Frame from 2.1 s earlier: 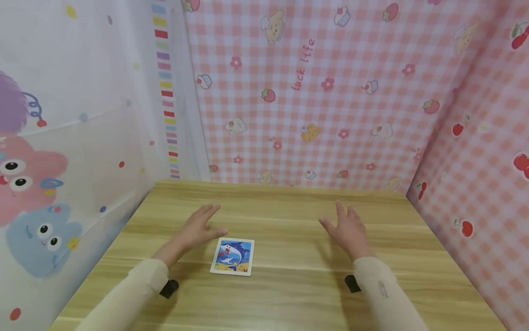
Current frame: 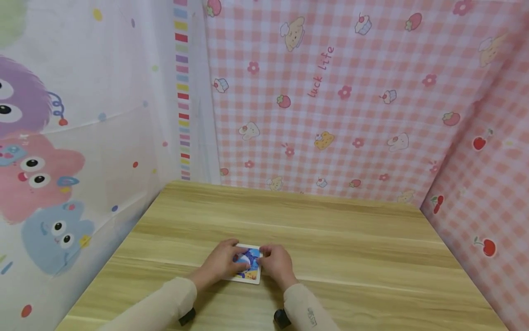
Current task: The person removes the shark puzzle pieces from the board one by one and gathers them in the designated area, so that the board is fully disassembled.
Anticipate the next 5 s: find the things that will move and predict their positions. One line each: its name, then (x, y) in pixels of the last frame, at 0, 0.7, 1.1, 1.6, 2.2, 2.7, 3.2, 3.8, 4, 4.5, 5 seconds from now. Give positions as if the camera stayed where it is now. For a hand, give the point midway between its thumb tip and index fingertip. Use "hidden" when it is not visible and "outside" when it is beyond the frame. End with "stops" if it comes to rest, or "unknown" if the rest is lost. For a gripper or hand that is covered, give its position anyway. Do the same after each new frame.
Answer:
light blue corner puzzle piece: (255, 253) (255, 254) (254, 253) (255, 252) (284, 252) (353, 257) (362, 260) (362, 262) (362, 261) (363, 262) hidden
right hand: (257, 251) (257, 250) (256, 249) (257, 249) (286, 249) (350, 252) (359, 256) (360, 258) (360, 258) (360, 256) (341, 244)

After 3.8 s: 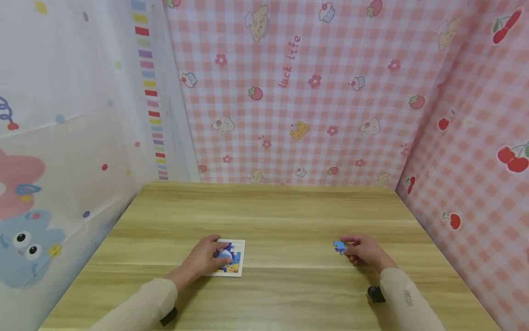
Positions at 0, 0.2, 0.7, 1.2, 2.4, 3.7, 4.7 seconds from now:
dark blue puzzle piece: (229, 246) (229, 246) (229, 246) (229, 246) (229, 246) (225, 243) (282, 241)
right hand: (337, 243) (337, 244) (338, 241) (319, 232) (234, 243) (229, 242) (286, 237)

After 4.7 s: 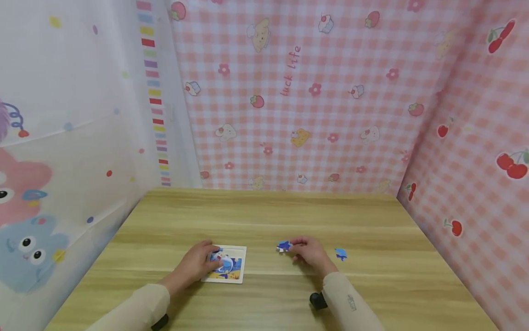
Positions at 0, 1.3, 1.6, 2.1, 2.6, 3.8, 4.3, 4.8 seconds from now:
dark blue puzzle piece: (283, 246) (315, 250) stops
right hand: (287, 242) (318, 247) (320, 246) (315, 237) (278, 238) (220, 249) (219, 248) (217, 244)

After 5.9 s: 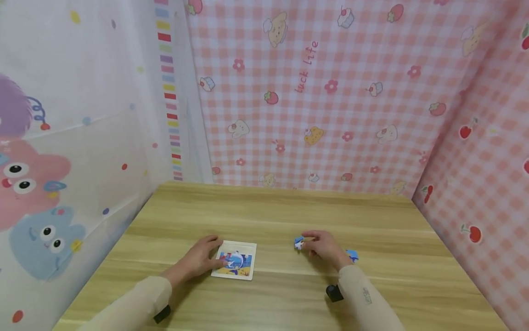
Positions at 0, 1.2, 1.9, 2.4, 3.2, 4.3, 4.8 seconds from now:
left hand: (225, 247) (224, 247) (226, 247) (235, 253) (239, 257) stops
right hand: (298, 236) (301, 245) (294, 238) (270, 242) (249, 255) stops

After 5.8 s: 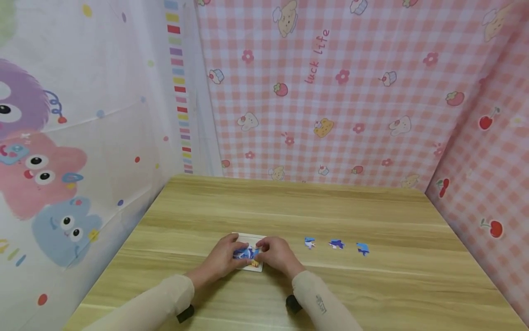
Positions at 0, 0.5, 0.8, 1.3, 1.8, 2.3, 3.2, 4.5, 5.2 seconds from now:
blue striped edge puzzle piece: (255, 253) (254, 253) (254, 251) (256, 251) (286, 253) (334, 261) (367, 264) stops
right hand: (254, 249) (254, 250) (255, 249) (259, 247) (288, 246) (334, 254) (365, 258) (340, 245) (265, 240)

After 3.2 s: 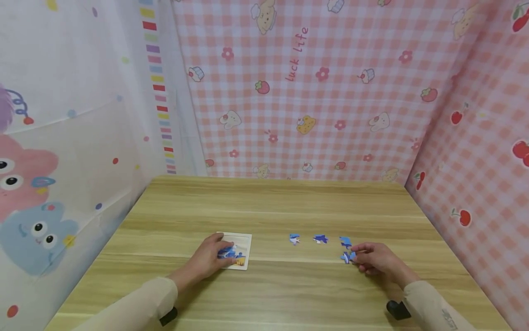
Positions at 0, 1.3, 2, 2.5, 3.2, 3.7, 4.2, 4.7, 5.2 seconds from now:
pale blue and white center puzzle piece: (231, 252) (231, 252) (231, 252) (231, 252) (228, 246) (229, 249) (248, 246) (269, 248) (293, 250)
right hand: (348, 251) (323, 240) (250, 238) (235, 244) (231, 244) (233, 242) (249, 240) (270, 241) (293, 243)

